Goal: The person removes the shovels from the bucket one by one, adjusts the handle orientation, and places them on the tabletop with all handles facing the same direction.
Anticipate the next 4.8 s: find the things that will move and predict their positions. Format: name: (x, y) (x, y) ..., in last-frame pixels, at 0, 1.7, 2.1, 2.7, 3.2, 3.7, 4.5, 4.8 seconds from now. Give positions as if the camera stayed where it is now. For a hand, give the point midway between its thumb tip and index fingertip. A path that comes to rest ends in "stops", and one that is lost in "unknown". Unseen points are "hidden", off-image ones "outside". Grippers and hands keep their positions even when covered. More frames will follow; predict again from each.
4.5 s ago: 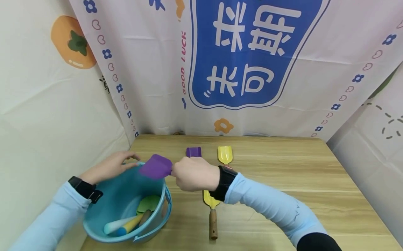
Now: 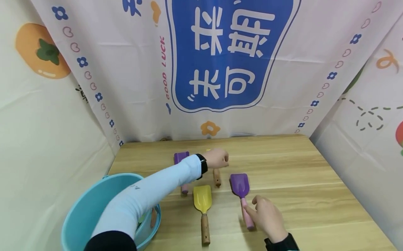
pale green shovel with wooden handle: (134, 223) (134, 223) hidden hidden (126, 219) (129, 208) (137, 198) (146, 191)
left hand: (222, 164) (117, 176) (118, 178) (117, 177) (118, 177) (118, 176) (120, 176) (119, 171)
right hand: (242, 205) (124, 203) (91, 236) (119, 233) (129, 215) (126, 206) (139, 198) (151, 192)

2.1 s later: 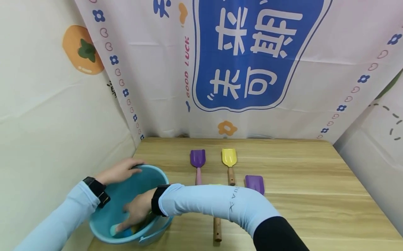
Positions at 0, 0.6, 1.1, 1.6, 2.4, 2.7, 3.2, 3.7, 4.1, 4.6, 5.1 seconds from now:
pale green shovel with wooden handle: hidden hidden (146, 207) (149, 198) (158, 188) (166, 182) (189, 167) (217, 153) (229, 151) (237, 151) (245, 151)
left hand: (140, 169) (140, 168) (140, 167) (140, 167) (142, 167) (141, 162) (156, 145) (185, 133) (205, 138) (219, 141) (230, 138)
right hand: (115, 219) (140, 219) (148, 204) (146, 195) (160, 188) (171, 183) (191, 172) (213, 157) (225, 156) (232, 155) (242, 162)

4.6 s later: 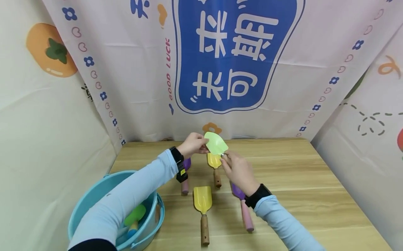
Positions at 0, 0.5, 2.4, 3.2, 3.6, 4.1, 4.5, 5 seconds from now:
pale green shovel with wooden handle: (222, 153) (229, 152) (247, 160) stops
left hand: (204, 143) (214, 140) (231, 157) (232, 158) (233, 153) (226, 142) (203, 140) (140, 144)
right hand: (217, 157) (227, 163) (243, 171) (243, 171) (244, 167) (246, 156) (231, 153) (205, 159)

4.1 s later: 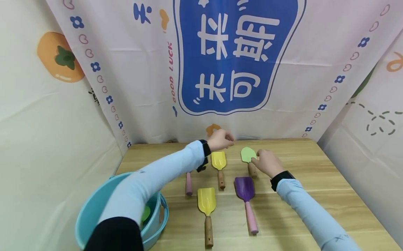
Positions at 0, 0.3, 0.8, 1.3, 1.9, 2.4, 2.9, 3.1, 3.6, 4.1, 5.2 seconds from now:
bright green shovel with yellow handle: (145, 215) (145, 215) (145, 215) (145, 215) (145, 215) hidden hidden hidden (136, 196) (157, 180) (206, 171)
left hand: (228, 143) (205, 141) (144, 145) (115, 168) (112, 179) (110, 180) (109, 180) (109, 180) (110, 180) (107, 172) (177, 151)
right hand: (249, 157) (234, 154) (207, 159) (169, 178) (134, 202) (120, 227) (135, 222) (135, 217) (140, 204) (158, 186) (206, 178)

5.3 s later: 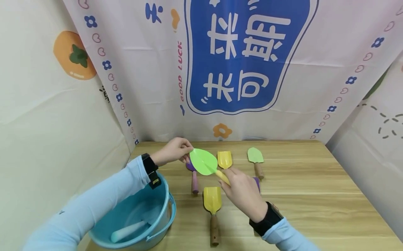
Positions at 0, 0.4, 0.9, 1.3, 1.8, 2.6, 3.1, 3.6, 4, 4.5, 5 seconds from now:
bright green shovel with yellow handle: (215, 171) (227, 173) (248, 176) (269, 179) (287, 186) (290, 193) (288, 192) (290, 193) (292, 196) stops
left hand: (187, 150) (202, 149) (226, 149) (248, 157) (265, 168) (268, 180) (268, 180) (268, 181) (269, 169) (238, 155) (192, 155)
right hand: (216, 177) (228, 182) (252, 196) (269, 202) (283, 211) (289, 218) (287, 219) (290, 216) (292, 209) (272, 190) (247, 170)

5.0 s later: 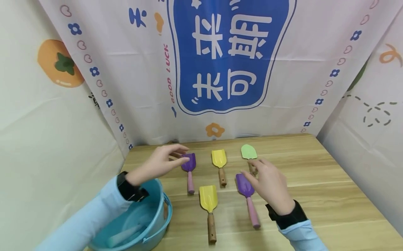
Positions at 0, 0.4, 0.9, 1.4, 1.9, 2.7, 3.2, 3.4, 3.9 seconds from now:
light blue shovel: (137, 228) (137, 228) (137, 228) (137, 228) (137, 228) (131, 231) (134, 219) (136, 214) (140, 191)
left hand: (183, 155) (136, 159) (94, 167) (87, 188) (98, 192) stops
right hand: (238, 167) (208, 161) (166, 170) (133, 193) (131, 220) (132, 233) unknown

